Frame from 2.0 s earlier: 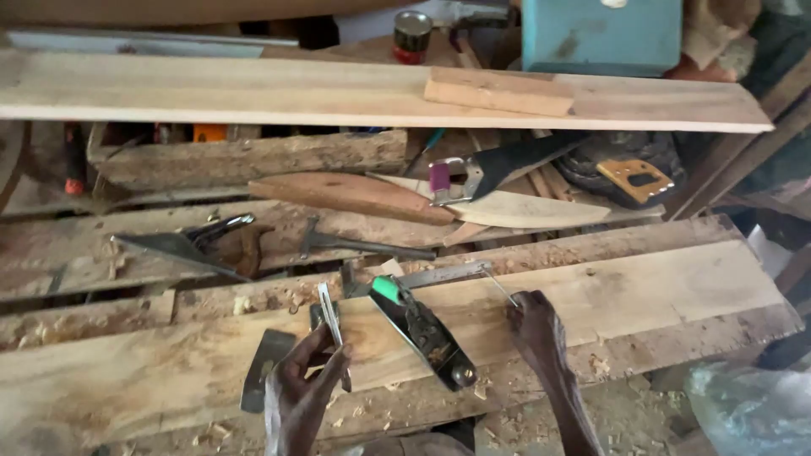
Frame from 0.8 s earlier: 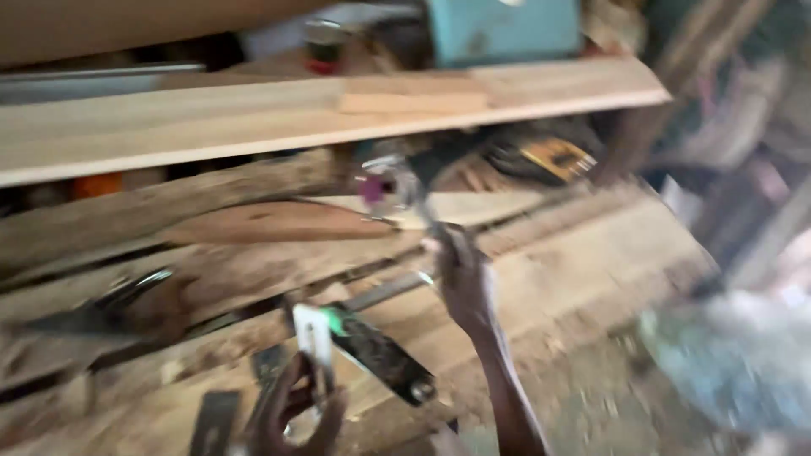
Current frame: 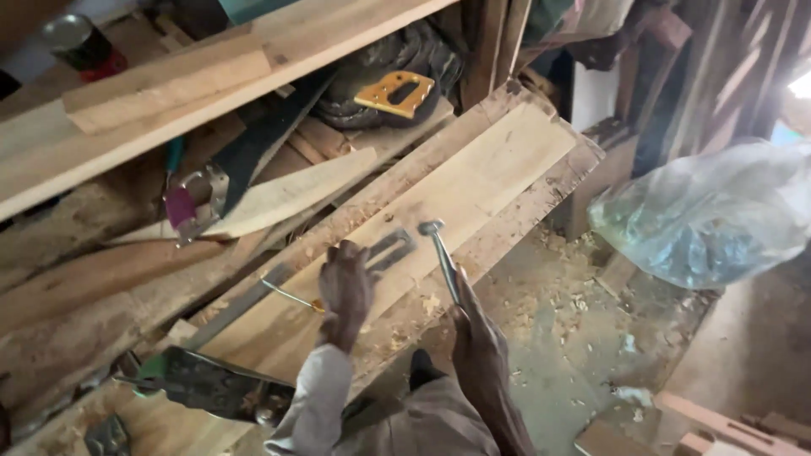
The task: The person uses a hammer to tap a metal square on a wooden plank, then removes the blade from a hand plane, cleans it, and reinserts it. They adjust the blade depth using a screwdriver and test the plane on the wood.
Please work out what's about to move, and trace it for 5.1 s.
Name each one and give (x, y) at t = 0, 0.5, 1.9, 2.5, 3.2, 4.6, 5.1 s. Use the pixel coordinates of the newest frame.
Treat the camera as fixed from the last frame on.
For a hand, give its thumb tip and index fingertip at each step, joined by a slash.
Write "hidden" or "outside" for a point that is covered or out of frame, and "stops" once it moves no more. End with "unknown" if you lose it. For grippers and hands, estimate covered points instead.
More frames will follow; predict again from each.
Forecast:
metal hammer: (450, 275) (417, 278) (404, 279) (405, 286) (408, 287) (413, 240) (430, 253)
slotted steel plane blade: (378, 256) (364, 270) (361, 266) (358, 264) (362, 262) stops
left hand: (377, 275)/(368, 253) (355, 288)/(347, 268) (352, 284)/(343, 259) (355, 275)/(341, 255) (352, 282)/(346, 262) (352, 283)/(342, 260) (358, 281)/(338, 261)
right hand: (457, 312)/(460, 274) (439, 334)/(422, 277) (420, 321)/(410, 281) (416, 333)/(415, 297) (420, 334)/(415, 301) (411, 305)/(425, 265) (430, 292)/(441, 262)

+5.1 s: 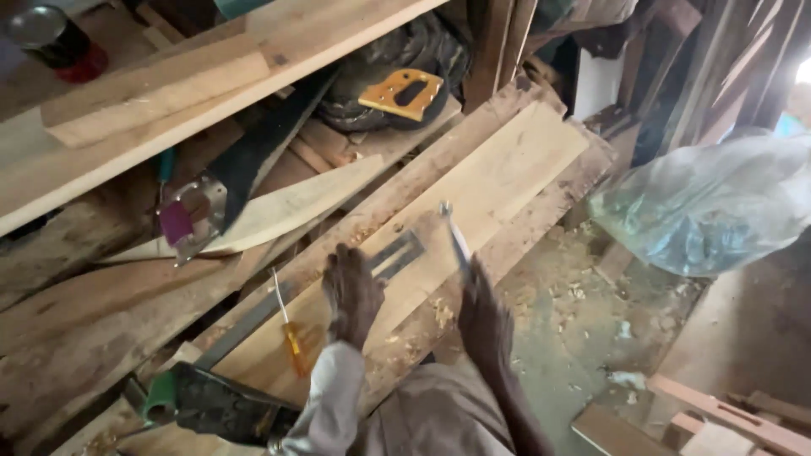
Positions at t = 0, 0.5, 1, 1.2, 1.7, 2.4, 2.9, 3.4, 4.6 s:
metal hammer: (460, 248) (480, 230) (480, 230) (480, 230) (480, 230) (480, 230) (480, 230) (480, 230) (492, 226)
slotted steel plane blade: (387, 262) (389, 264) (394, 262) (393, 257) (411, 267) (386, 312) (347, 315) (358, 311) (384, 282)
left hand: (383, 283)/(361, 265) (379, 283)/(375, 287) (389, 283)/(376, 265) (388, 279)/(377, 261) (416, 277)/(420, 287) (376, 282)/(396, 333) unknown
right hand: (468, 288)/(473, 257) (446, 272)/(448, 249) (430, 294)/(440, 266) (433, 301)/(438, 272) (433, 275)/(416, 261) (390, 329)/(389, 299) (343, 339)/(348, 298) (358, 311)/(357, 283) (492, 276)/(499, 257)

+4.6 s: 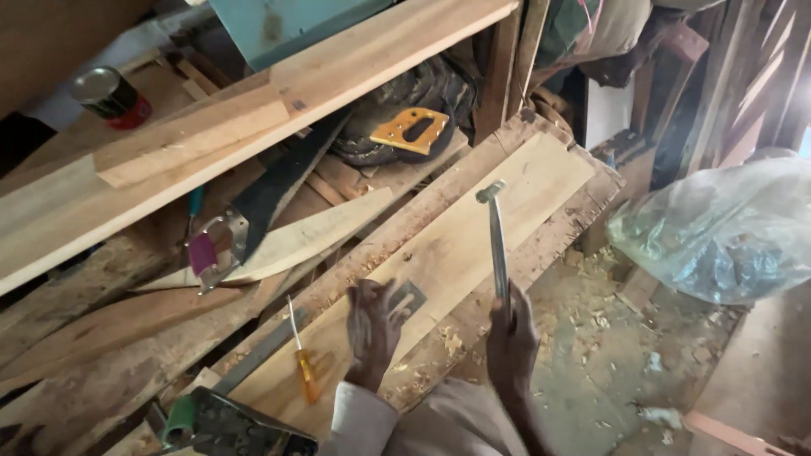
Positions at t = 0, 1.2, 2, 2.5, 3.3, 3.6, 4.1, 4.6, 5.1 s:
metal hammer: (499, 253) (434, 309) (472, 321) (463, 290) (479, 290) stops
slotted steel plane blade: (395, 308) (388, 316) (387, 313) (389, 309) (433, 329) (436, 366) outside outside outside
left hand: (405, 313)/(398, 280) (390, 330)/(377, 309) (389, 332)/(377, 311) (393, 332)/(371, 307) (437, 360)/(432, 335) (416, 390)/(388, 364) outside outside outside
right hand: (499, 303)/(507, 284) (453, 350)/(449, 314) (478, 369)/(480, 335) (472, 317)/(474, 288) (436, 350)/(424, 323) (457, 374)/(426, 358) outside outside outside

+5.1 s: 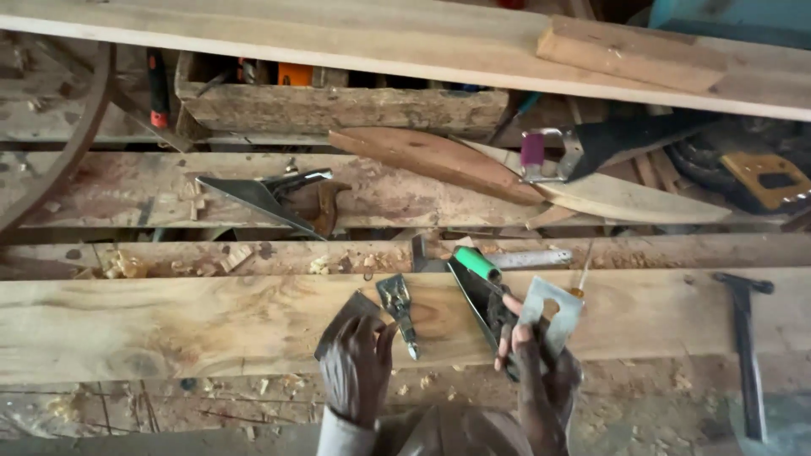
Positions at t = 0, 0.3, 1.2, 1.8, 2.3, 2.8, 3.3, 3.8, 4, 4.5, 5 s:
slotted steel plane blade: (541, 327) (514, 333) (476, 360) (470, 354) (470, 350) (454, 329) (441, 312) (440, 312) (444, 305) (445, 319) (443, 322)
dark metal chip breaker plate: (348, 324) (348, 325) (393, 317) (418, 319) (421, 319) (404, 306) (398, 308) (415, 313) (414, 304) (432, 320) (438, 324)
left hand: (395, 323)/(382, 332) (356, 347)/(346, 322) (397, 330)/(393, 301) (419, 333)/(441, 313) (454, 343)/(444, 307) (433, 325)/(424, 306) (404, 306)/(434, 313) (367, 284)/(406, 288) (369, 292)/(409, 256) (380, 286)/(445, 264) (381, 273)/(445, 279)
right hand: (523, 330)/(509, 301) (500, 330)/(480, 311) (500, 365)/(478, 377) (463, 383)/(513, 328) (453, 379)/(504, 319) (471, 383)/(490, 324) (475, 350)/(441, 376) (470, 354)/(446, 372) (475, 342)/(456, 358) (476, 364)/(450, 384) (466, 366)/(444, 364)

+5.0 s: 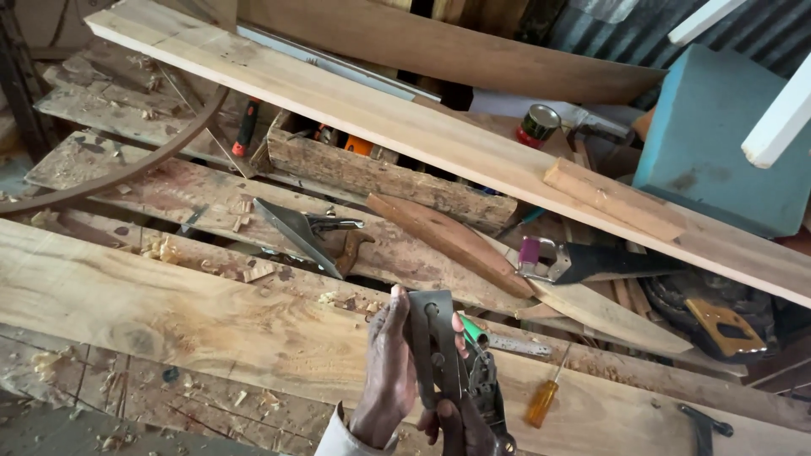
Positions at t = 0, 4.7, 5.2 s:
slotted steel plane blade: (436, 350) hidden (497, 402)
dark metal chip breaker plate: (432, 350) hidden (493, 401)

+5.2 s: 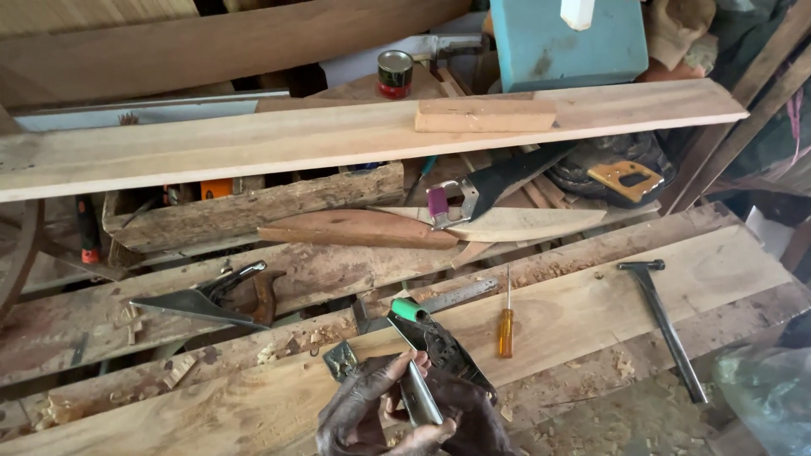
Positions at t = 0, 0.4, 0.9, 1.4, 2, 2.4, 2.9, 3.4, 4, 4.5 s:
slotted steel plane blade: (422, 395) (422, 388) (424, 387) (364, 425) outside outside stops
dark metal chip breaker plate: (418, 396) (419, 390) (420, 390) (361, 426) outside outside stops
screwdriver with amber handle: (508, 310) (508, 310) (508, 310) (508, 310) (491, 394) outside (452, 454) outside outside outside
left hand: (456, 422)/(415, 352) (455, 418)/(411, 346) (462, 402)/(415, 342) (367, 421)/(352, 385) (340, 437)/(359, 413) (343, 436)/(366, 417) (344, 434)/(370, 416) (346, 438)/(371, 416) (361, 439)/(382, 420) (369, 426)/(392, 415)

